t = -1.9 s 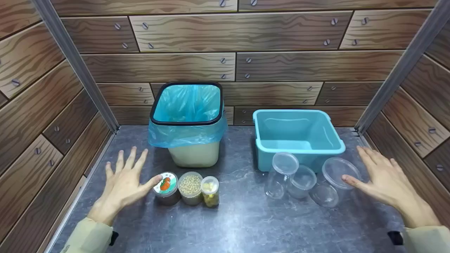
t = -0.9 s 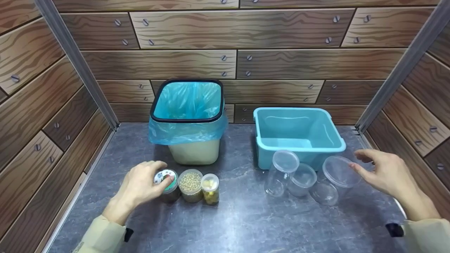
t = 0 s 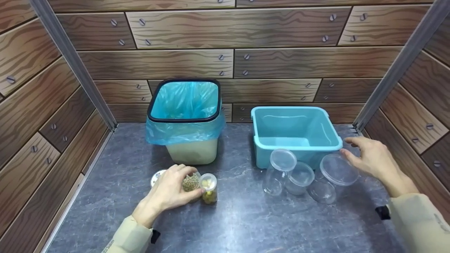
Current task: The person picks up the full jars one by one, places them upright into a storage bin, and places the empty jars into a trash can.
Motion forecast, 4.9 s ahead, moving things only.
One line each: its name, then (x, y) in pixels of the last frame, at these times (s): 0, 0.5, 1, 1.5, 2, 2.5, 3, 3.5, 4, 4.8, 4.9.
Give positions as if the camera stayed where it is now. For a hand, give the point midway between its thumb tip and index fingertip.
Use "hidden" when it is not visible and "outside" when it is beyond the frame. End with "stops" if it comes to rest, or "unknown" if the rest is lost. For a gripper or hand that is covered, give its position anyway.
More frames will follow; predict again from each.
small jar of yellow pieces: (209, 188) (209, 188) (209, 188) (210, 187) (214, 171) (234, 149) (252, 126) (274, 120) (289, 125) (304, 133) (305, 134)
left hand: (207, 183) (213, 187) (214, 188) (216, 185) (223, 170) (242, 146) (261, 120) (282, 113) (297, 123) (310, 135) (312, 136)
right hand: (346, 148) (336, 140) (333, 136) stops

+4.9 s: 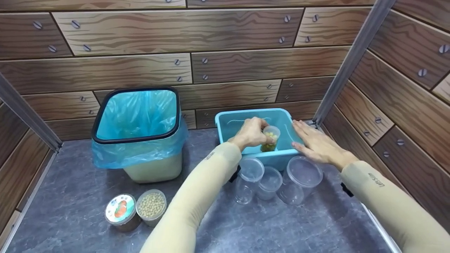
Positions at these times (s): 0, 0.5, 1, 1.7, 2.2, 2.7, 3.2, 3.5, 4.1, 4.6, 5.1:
small jar of yellow pieces: (270, 139) (269, 140) (284, 148) stops
clear jar of pale beans: (152, 207) (152, 207) (152, 207) (152, 207) (152, 207) (152, 207) (152, 207) (146, 217) (147, 216) (154, 212) (168, 209)
left hand: (277, 138) (275, 139) (271, 138) (250, 132) (222, 158) (193, 184) (169, 198) (165, 202) (165, 203) (174, 198) (191, 191)

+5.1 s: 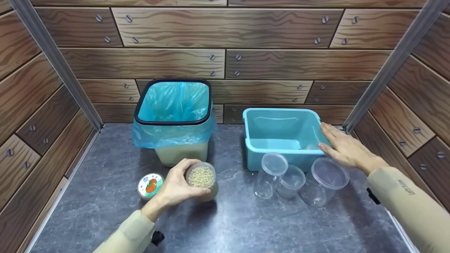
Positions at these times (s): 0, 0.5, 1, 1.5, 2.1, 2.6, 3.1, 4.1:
clear jar of pale beans: (202, 181) (224, 168) (237, 137) (259, 125) (272, 125) (268, 131) (269, 133) (262, 145)
left hand: (214, 179) (235, 165) (249, 136) (269, 123) (280, 124) (276, 129) (277, 134) (267, 135)

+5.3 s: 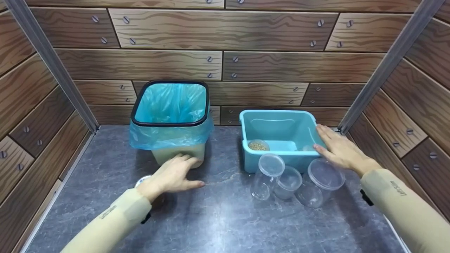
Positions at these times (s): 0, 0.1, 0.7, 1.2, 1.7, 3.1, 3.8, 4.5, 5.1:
jar with orange fruit label on lid: (144, 183) (144, 183) (144, 183) (150, 191) (150, 191) (166, 183) (190, 173) (222, 163) (243, 129)
left hand: (209, 174) (204, 174) (172, 178) (163, 186) (162, 183) (176, 179) (201, 171) (232, 160) (253, 128)

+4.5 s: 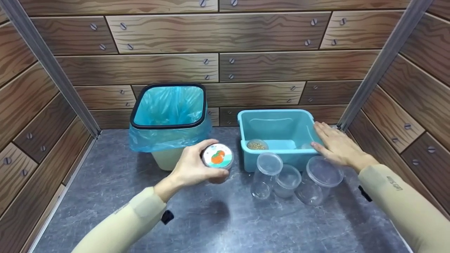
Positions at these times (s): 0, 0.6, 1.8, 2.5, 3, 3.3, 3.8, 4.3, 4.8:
jar with orange fruit label on lid: (218, 162) (238, 129) (267, 116) (269, 120) (273, 141) stops
left hand: (231, 160) (250, 127) (278, 112) (280, 118) (281, 118) (272, 112) (270, 115) (211, 120) (137, 144)

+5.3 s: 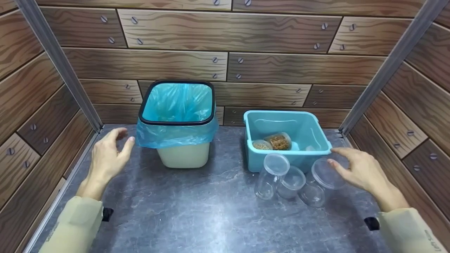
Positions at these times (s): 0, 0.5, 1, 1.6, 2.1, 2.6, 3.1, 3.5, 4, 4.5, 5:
tall narrow empty clear jar: (271, 176) (271, 176) (271, 176) (270, 177) (262, 152) (249, 89) (192, 70) (167, 95) (170, 114) stops
left hand: (140, 137) (149, 117) (160, 111) stops
right hand: (333, 158) (308, 159) (282, 166) (277, 166) (270, 139) (261, 76) (201, 57) (171, 87) (187, 82) (239, 94) (270, 132)

